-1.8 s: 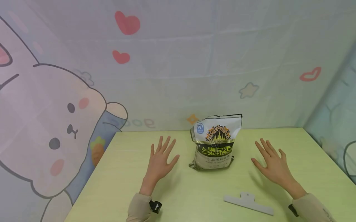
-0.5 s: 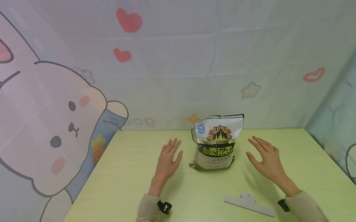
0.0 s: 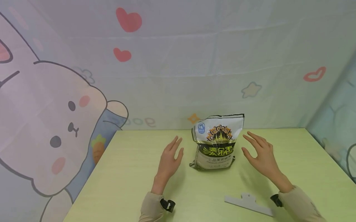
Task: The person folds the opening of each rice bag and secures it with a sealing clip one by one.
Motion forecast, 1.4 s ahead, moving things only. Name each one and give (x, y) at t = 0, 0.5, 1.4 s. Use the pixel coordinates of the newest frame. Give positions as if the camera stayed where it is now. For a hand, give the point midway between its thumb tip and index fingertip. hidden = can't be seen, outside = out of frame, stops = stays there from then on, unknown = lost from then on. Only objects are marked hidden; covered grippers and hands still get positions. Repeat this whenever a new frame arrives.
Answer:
left hand: (181, 142) (183, 139) (186, 137)
right hand: (239, 141) (232, 136) (219, 125)

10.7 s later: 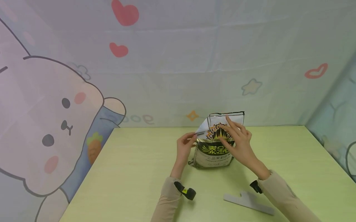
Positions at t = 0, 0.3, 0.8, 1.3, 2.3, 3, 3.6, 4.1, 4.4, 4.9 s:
right hand: (217, 132) (220, 139) (226, 150) (229, 165) (233, 180) (237, 191) (241, 193) (243, 191) (243, 190) (239, 189)

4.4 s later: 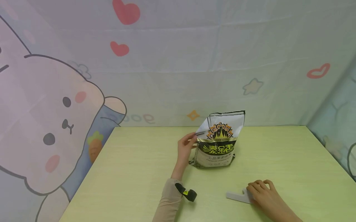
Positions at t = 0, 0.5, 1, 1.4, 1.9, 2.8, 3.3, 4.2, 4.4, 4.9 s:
white sealing clip: (247, 198) (249, 198) (249, 199) (249, 199) (249, 199) (251, 185) (249, 175) (248, 158) (247, 154) (243, 143)
right hand: (243, 190) (239, 189) (239, 191) (241, 192) (241, 193) (242, 177) (241, 167) (240, 151) (240, 148) (236, 138)

